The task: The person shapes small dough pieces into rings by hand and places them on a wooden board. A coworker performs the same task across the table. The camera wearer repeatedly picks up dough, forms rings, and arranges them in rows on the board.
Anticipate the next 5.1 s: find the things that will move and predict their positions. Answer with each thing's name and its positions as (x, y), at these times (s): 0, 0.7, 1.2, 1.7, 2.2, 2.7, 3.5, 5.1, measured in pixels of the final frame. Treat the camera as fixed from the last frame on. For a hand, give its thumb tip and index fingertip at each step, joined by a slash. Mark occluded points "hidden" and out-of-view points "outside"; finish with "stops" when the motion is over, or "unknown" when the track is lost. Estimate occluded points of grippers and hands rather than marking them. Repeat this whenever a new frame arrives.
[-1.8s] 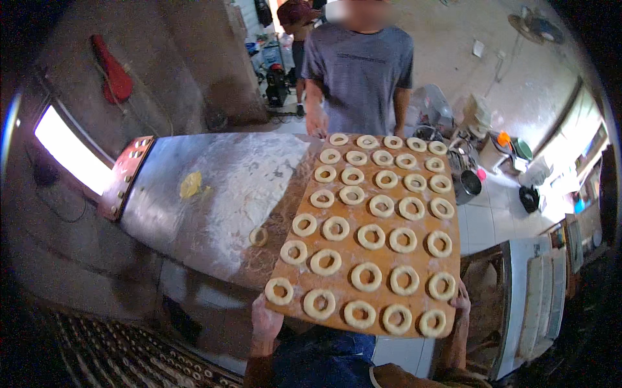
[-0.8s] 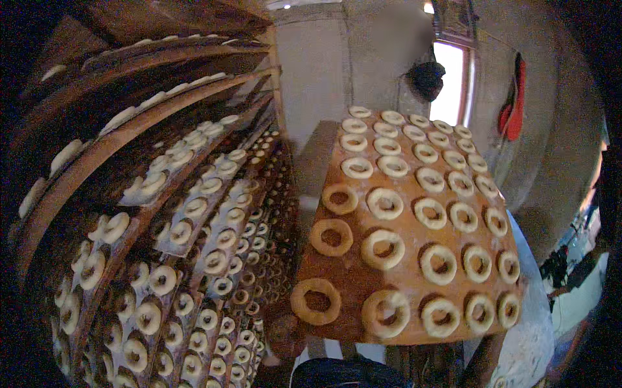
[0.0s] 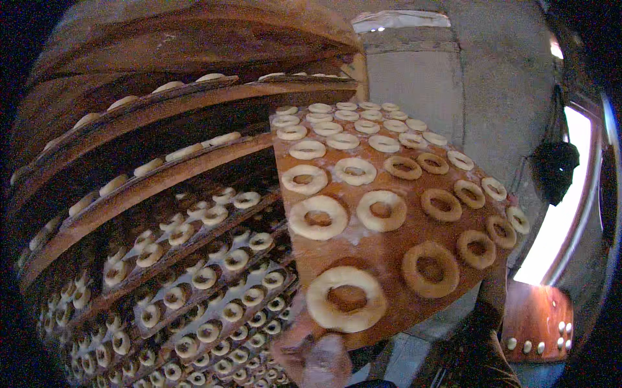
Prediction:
wooden board of dough rings: (389, 194) (366, 135) (313, 111) (297, 110) hidden hidden hidden hidden
left hand: (329, 322)/(334, 316) (415, 177)/(405, 174) (312, 118)/(313, 121) (292, 116)/(289, 129) (345, 282)/(337, 275) outside unknown
right hand: (376, 262)/(383, 215) (384, 190)/(391, 157) (375, 131)/(380, 108) (346, 122)/(348, 108) (318, 290)/(308, 283) outside unknown

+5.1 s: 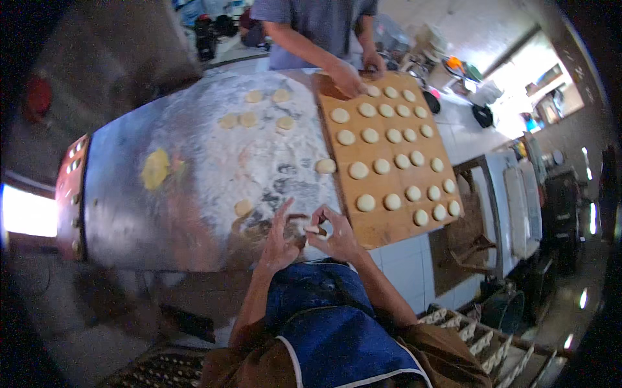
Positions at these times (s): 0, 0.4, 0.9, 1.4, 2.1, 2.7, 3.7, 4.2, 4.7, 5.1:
dough ring: (299, 227) (373, 232) stops
round dough piece: (365, 203) (365, 203) (365, 203) (366, 200) (272, 204) stops
pale dough piece: (392, 201) (392, 201) (392, 201) (390, 200) (300, 193) (298, 202) (334, 201) (362, 209) (373, 221) (380, 224)
left hand: (303, 237)/(294, 203) (362, 233)/(354, 212) (359, 235)/(353, 226) (359, 205)/(354, 194) (271, 205)/(264, 196) (296, 205)/(292, 198) (314, 181)/(320, 192) (337, 184)/(347, 201) (355, 201)/(357, 210) (349, 202)/(356, 211)
right hand: (312, 230)/(318, 218) (379, 237)/(390, 220) (380, 240)/(386, 219) (393, 206)/(395, 191) (303, 184)/(303, 175) (298, 208)/(307, 188) (345, 189)/(335, 206) (375, 196)/(366, 211) (383, 220)/(385, 225) (394, 223)/(389, 231)

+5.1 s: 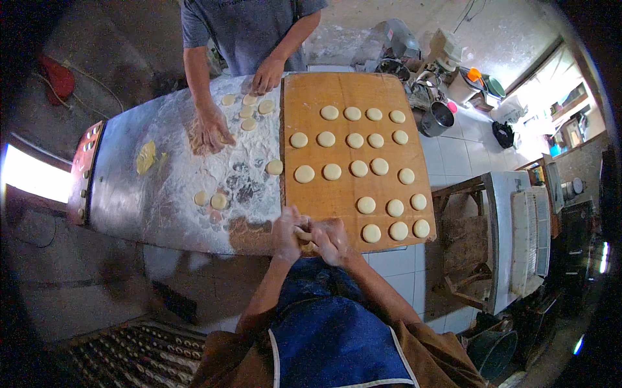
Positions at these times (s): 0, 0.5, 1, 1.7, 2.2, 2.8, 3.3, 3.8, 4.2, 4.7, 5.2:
pale dough piece: (304, 234) (300, 206) stops
pale dough piece: (370, 233) (370, 233) (370, 236) (237, 162) (225, 196) (226, 212) (250, 221) (284, 247) (305, 252) (337, 238) (336, 237)
left hand: (282, 207)/(291, 218) (284, 193)/(282, 193) (289, 200)/(279, 193) (201, 216)/(197, 214) (225, 198)/(224, 192) (214, 194)/(223, 191) (235, 201)/(246, 213) (273, 219)/(279, 232) (301, 227)/(308, 236) (332, 218)/(323, 218) (308, 224)/(303, 214)
right hand: (310, 233)/(314, 242) (326, 222)/(337, 201) (368, 236)/(376, 230) (242, 162)/(242, 149) (227, 204)/(237, 185) (235, 191)/(233, 209) (249, 215)/(260, 232) (286, 245)/(290, 251) (309, 257)/(309, 260) (348, 248)/(367, 232) (366, 210)/(370, 197)

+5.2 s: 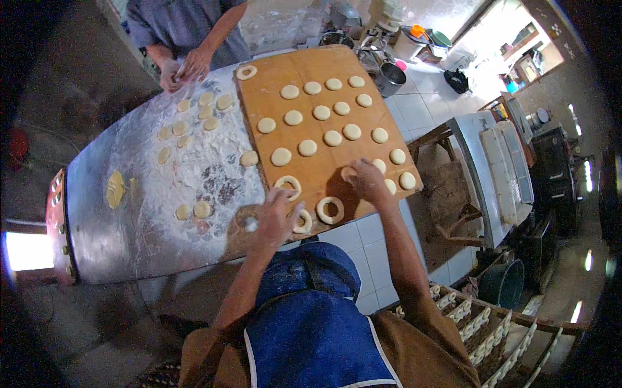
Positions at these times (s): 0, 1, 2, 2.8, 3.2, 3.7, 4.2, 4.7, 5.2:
pale dough piece: (349, 174) (199, 193) (252, 202) (293, 214) (320, 208) (320, 176) stops
pale dough piece: (389, 186) (389, 186) (389, 186) (389, 186) (389, 186) (384, 187) (382, 193) (218, 158) (206, 189)
left hand: (299, 204)/(292, 196) (196, 198)/(196, 192) (231, 186)/(240, 187) (273, 198)/(285, 202) (295, 189)/(299, 196) (312, 170)/(303, 165) (249, 187)/(244, 186) (177, 224)/(176, 223) (205, 193)/(206, 189)
right hand: (349, 177)/(351, 164) (203, 197)/(210, 174) (251, 192)/(254, 208) (298, 216)/(295, 219) (323, 203)/(321, 210) (367, 193)/(379, 174) (374, 197)/(382, 188) (220, 161)/(221, 152) (213, 195)/(219, 175)

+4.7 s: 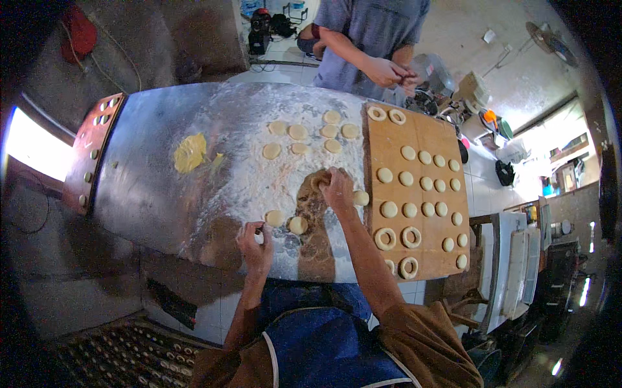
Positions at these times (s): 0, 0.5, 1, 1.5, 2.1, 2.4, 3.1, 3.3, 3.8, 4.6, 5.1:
pale dough piece: (326, 180) (320, 211) (333, 220) (367, 237) (414, 263) (426, 273) (431, 266) stops
pale dough piece: (448, 244) (448, 244) (448, 244) (448, 244) (448, 244) (448, 244) (447, 242) (443, 248) (336, 169) (327, 222) hidden
left hand: (266, 227)/(263, 225) (316, 213)/(315, 208) (322, 226)/(324, 209) (353, 216)/(355, 224) (408, 241)/(401, 251) (420, 254)/(411, 259) (427, 261)/(425, 251) (390, 252)/(386, 241) (277, 233)/(276, 228) (325, 223)/(321, 205) (339, 212)/(341, 211)
right hand: (323, 183)/(329, 176) (322, 218)/(337, 203) (350, 208)/(338, 215) (372, 227)/(361, 241) (413, 262)/(404, 270) (433, 271)/(427, 275) (438, 248)/(447, 235) (439, 249)/(443, 245) (330, 178)/(334, 169) (330, 230)/(333, 207) (359, 212)/(344, 229)

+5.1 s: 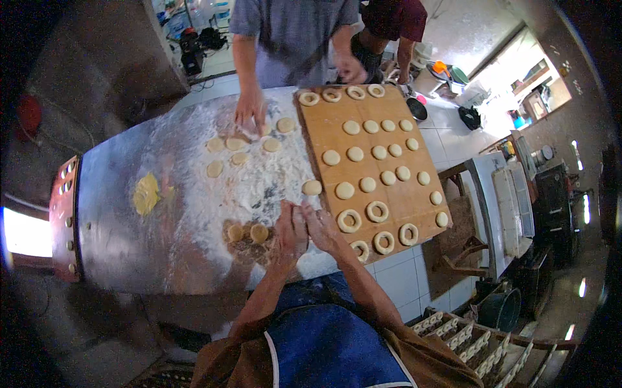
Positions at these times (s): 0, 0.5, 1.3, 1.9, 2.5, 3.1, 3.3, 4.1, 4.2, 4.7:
pale dough piece: hidden hidden (401, 231) (396, 208) (399, 208) (399, 208) (399, 208) (399, 208) (399, 208) hidden
pale dough piece: (442, 219) (442, 219) (442, 219) (441, 216) (356, 195) (271, 199) (274, 209) (311, 208) (316, 204) (345, 211)
left hand: (290, 209)/(294, 207) (336, 211)/(338, 205) (383, 207)/(384, 219) (395, 203)/(389, 196) (280, 233)/(275, 228) (260, 217)/(253, 209) (274, 214)/(271, 206) (295, 210)/(298, 183) (302, 201)/(304, 185) (329, 200)/(333, 197)
right hand: (312, 203)/(304, 223) (354, 212)/(349, 225) (407, 224)/(401, 232) (436, 220)/(445, 210) (348, 199)/(355, 194) (277, 202)/(282, 191) (280, 217)/(283, 204) (320, 190)/(307, 204) (325, 190)/(311, 205) (354, 208)/(347, 217)

